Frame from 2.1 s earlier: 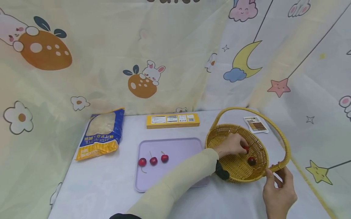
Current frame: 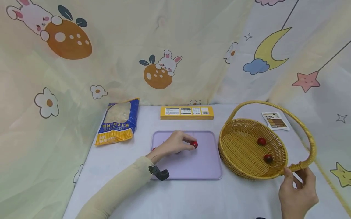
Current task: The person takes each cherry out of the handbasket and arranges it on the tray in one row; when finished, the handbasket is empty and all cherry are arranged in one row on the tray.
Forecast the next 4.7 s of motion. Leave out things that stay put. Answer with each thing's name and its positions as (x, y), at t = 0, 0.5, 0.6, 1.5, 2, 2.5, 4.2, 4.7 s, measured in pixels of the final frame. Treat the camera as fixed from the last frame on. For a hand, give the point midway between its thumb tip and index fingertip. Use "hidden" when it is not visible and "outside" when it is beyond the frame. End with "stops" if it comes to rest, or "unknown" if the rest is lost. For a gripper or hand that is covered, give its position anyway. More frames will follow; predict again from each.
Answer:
red cherry: (194, 144) (188, 149) stops
left hand: (197, 146) (191, 150) (191, 151) (192, 147) (220, 139) (245, 145) (277, 163) (275, 164)

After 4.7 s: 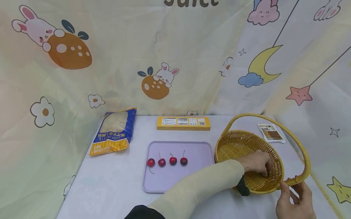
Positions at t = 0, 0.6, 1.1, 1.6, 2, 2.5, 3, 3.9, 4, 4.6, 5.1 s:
dark red cherry: hidden hidden (251, 160) (227, 153) (211, 152) (199, 156) (194, 159) stops
left hand: (272, 176) (273, 172) (254, 160) (230, 155) (213, 153) (201, 158) (197, 160) (197, 163) (197, 162) (209, 153) (235, 148)

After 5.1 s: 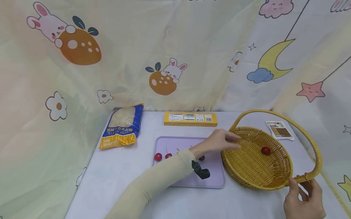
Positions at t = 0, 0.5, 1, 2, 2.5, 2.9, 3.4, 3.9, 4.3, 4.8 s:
red cherry: (265, 150) (265, 150) (265, 150) (266, 151) (266, 151) (266, 146) (257, 144) (240, 141) (225, 142) (218, 148)
left hand: (243, 144) (263, 142) (272, 143) (273, 147) (272, 151) (271, 148) (261, 144) (243, 142) (228, 143) (220, 149)

